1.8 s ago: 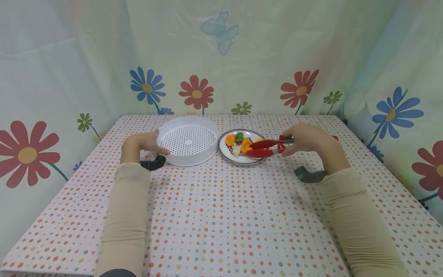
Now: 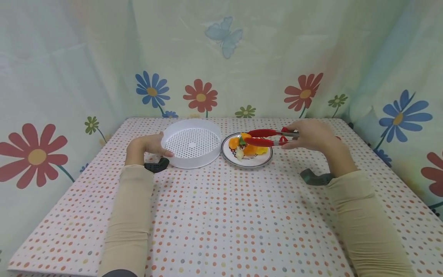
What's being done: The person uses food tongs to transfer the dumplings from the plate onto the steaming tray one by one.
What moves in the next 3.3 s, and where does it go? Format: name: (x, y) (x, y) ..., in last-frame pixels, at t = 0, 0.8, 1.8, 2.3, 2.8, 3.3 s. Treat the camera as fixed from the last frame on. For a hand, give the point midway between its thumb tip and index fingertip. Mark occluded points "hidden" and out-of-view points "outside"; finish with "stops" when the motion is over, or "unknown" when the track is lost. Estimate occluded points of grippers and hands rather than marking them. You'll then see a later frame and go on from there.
red food tongs: (279, 138) (258, 131) (230, 137) (225, 139) (233, 130) (264, 121)
orange dumpling: (246, 137) (226, 124) (200, 133) (194, 147) stops
right hand: (294, 140) (272, 134) (245, 140) (238, 139) (247, 131) (274, 124)

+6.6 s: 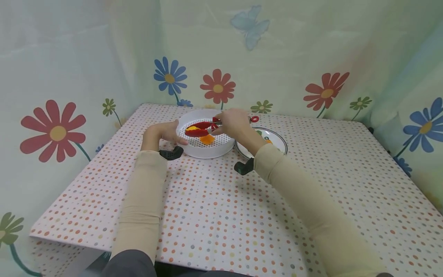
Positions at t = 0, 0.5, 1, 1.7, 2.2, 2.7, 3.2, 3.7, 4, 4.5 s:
red food tongs: hidden (210, 132) (213, 134) (223, 124) (270, 119) (298, 127) (304, 129) (299, 142) stops

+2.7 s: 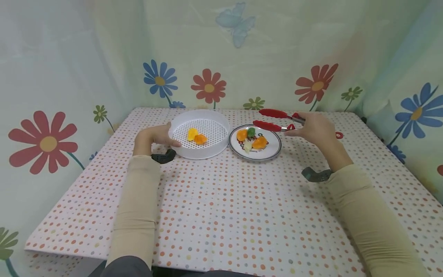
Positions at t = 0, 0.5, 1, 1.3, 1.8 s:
red food tongs: (289, 122) (296, 124) (291, 136) stops
right hand: (300, 124) (308, 126) (305, 136) (302, 139) (302, 140)

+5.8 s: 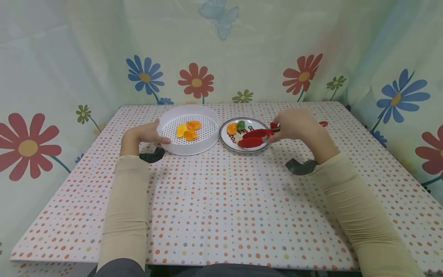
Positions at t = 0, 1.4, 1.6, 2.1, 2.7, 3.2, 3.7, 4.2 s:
red food tongs: (270, 133) (269, 131) (269, 130) (263, 122) (213, 124) (197, 129) (198, 129) (210, 118)
white dumpling: (238, 138) (236, 138) (237, 137) (229, 127) (184, 133) (173, 139) stops
right hand: (283, 138) (282, 133) (282, 132) (276, 123) (225, 125) (207, 130) (208, 130) (223, 120)

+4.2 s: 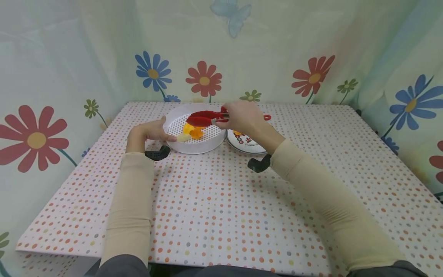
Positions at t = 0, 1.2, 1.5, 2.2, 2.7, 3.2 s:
red food tongs: (218, 118) (280, 126) (278, 128) (279, 129) (279, 128) (284, 122)
green dumpling: (248, 126) (248, 126) (248, 126) (250, 123) (249, 121) (252, 114)
right hand: (231, 120) (292, 128) (292, 129) (291, 130) (290, 129) (293, 126)

